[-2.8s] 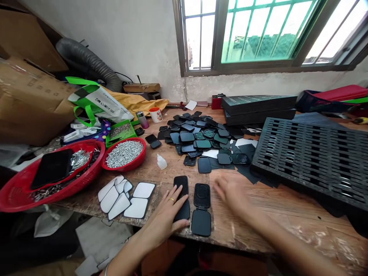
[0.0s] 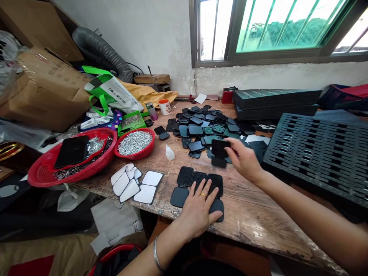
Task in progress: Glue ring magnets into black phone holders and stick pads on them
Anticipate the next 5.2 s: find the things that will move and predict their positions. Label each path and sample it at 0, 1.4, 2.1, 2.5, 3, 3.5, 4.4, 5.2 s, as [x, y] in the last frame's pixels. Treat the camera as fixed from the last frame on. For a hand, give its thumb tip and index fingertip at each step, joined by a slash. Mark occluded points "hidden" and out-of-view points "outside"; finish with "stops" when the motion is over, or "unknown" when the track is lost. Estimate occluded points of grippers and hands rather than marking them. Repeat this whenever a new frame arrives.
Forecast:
black hinged phone holder: [220, 153] [235, 200] stops
black hinged phone holder: hidden [244, 144] [260, 204] [256, 205] [255, 209] stops
small white glue bottle: [170, 153] [170, 153] [170, 153] [170, 153] [170, 153] [169, 156] [197, 160] [195, 166]
left hand: [222, 214]/[220, 189] [244, 228]/[242, 199] [242, 226]/[242, 199] [243, 228]/[243, 199] [198, 207]/[199, 190] [187, 201]/[186, 185] stops
right hand: [229, 150]/[223, 143] [232, 153]/[236, 149] [265, 198]/[253, 193] [260, 201]/[249, 192] [224, 178]/[221, 177] [170, 160]/[169, 156] [196, 157]/[203, 163] [193, 164]/[201, 167]

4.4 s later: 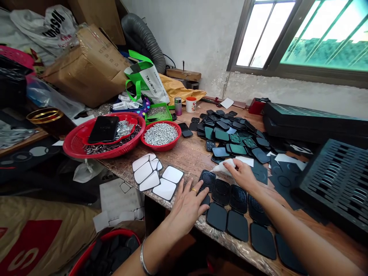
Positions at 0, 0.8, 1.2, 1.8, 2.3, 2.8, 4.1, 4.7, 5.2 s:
small white glue bottle: [225, 166] [224, 172] [212, 167] [229, 169] [236, 174] [242, 180] [258, 182] [256, 190] [259, 181]
left hand: [209, 206]/[210, 189] [208, 206]/[209, 189] [208, 207]/[209, 188] [209, 205]/[210, 187] [224, 222]/[222, 200] [223, 222]/[222, 200] [246, 238]/[242, 209] unknown
right hand: [225, 163]/[230, 171] [222, 169]/[230, 174] [210, 166]/[218, 171] [233, 161]/[236, 171] [235, 170]/[243, 179] [239, 177]/[249, 184] [261, 178]/[264, 188] [254, 186]/[265, 196] [258, 176]/[267, 185]

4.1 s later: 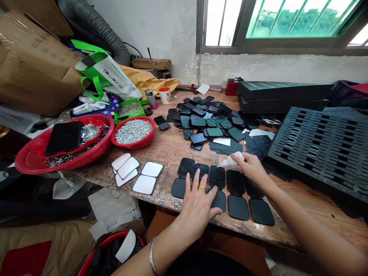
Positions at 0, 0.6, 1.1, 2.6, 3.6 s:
small white glue bottle: [232, 160] [228, 168] [231, 159] [247, 161] [280, 172]
right hand: [233, 155]/[237, 164] [226, 164]/[235, 171] [230, 155]/[238, 161] [245, 159]/[252, 166] [276, 169]/[286, 178]

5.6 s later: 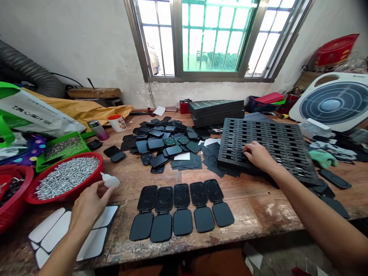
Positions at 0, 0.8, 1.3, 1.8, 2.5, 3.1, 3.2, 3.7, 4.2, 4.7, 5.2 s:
silver ring magnet: hidden [222, 179] [212, 186] stops
right hand: [245, 151]/[244, 153] [224, 173]/[224, 175] [217, 180]/[215, 183] [233, 158]/[230, 160] [233, 146]/[232, 147] [202, 183]/[204, 183] [200, 184]/[201, 185] [203, 186]/[201, 189] [201, 194]/[200, 189] [200, 194]/[199, 186] [200, 197]/[197, 187]

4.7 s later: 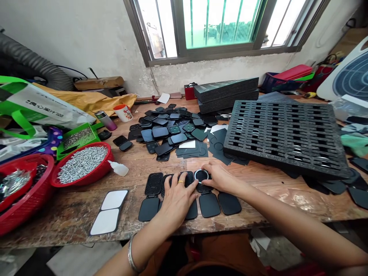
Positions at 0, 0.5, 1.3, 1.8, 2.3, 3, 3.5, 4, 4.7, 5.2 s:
silver ring magnet: hidden hidden hidden hidden [251, 127] [186, 180] stops
left hand: [196, 192]/[198, 180] [196, 194]/[195, 180] [201, 190]/[204, 177] [196, 187]/[197, 182] [176, 198]/[178, 190] [179, 200]/[182, 193] [180, 195]/[184, 186] [165, 189]/[165, 182] [164, 206]/[166, 195] [164, 208]/[166, 195]
right hand: [204, 182]/[204, 173] [204, 185]/[202, 175] [241, 128]/[237, 131] [239, 126]/[238, 126] [246, 125]/[245, 123] [192, 175]/[189, 178] [206, 158]/[205, 161] [237, 132]/[237, 133] [175, 174]/[174, 174] [174, 180]/[169, 184]

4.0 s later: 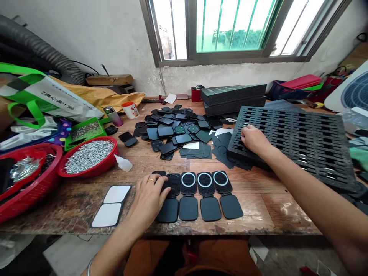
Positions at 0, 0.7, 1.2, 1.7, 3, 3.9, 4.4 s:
left hand: [167, 187]/[167, 181] [166, 204]/[168, 193] [165, 206]/[168, 194] [165, 200]/[168, 191] [153, 205]/[157, 195] [155, 203]/[157, 194] [152, 200]/[156, 190]
right hand: [242, 137]/[241, 137] [178, 173]/[177, 173] [176, 179]/[171, 182] [208, 150]/[205, 153] [158, 174]/[159, 174] [167, 177]/[162, 177] [195, 157]/[198, 153]

